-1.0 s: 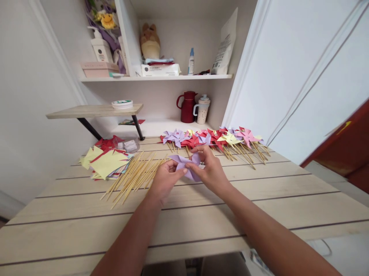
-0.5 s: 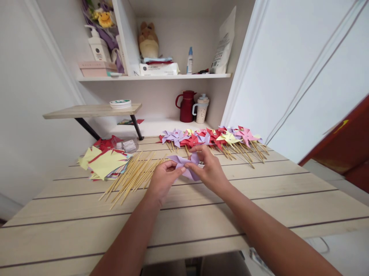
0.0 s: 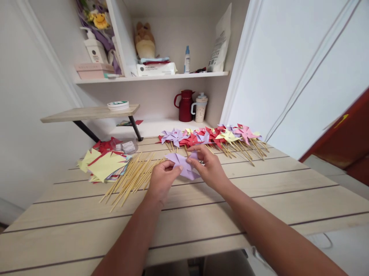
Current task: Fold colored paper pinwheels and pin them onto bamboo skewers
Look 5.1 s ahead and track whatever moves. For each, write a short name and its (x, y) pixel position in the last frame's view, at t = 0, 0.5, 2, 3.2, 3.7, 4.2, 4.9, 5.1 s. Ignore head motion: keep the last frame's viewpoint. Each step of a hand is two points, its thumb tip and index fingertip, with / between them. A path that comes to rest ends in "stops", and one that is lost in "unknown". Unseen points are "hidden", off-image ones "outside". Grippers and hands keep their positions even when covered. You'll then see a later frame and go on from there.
purple paper pinwheel: (183, 165) (179, 160) (184, 160) (185, 160) (184, 160) (182, 160) (173, 161) (174, 161)
left hand: (184, 167)/(183, 166) (180, 163)/(178, 163) (183, 165)/(183, 163) (184, 164)/(182, 160) (183, 163)/(182, 164) (181, 163)/(181, 163) (172, 161)/(171, 160) (172, 162)/(172, 161)
right hand: (188, 159)/(187, 153) (185, 163)/(185, 150) (187, 162)/(186, 163) (188, 161)/(186, 163) (187, 162)/(187, 163) (186, 161)/(187, 165) (189, 171)/(190, 173) (190, 175)/(189, 178)

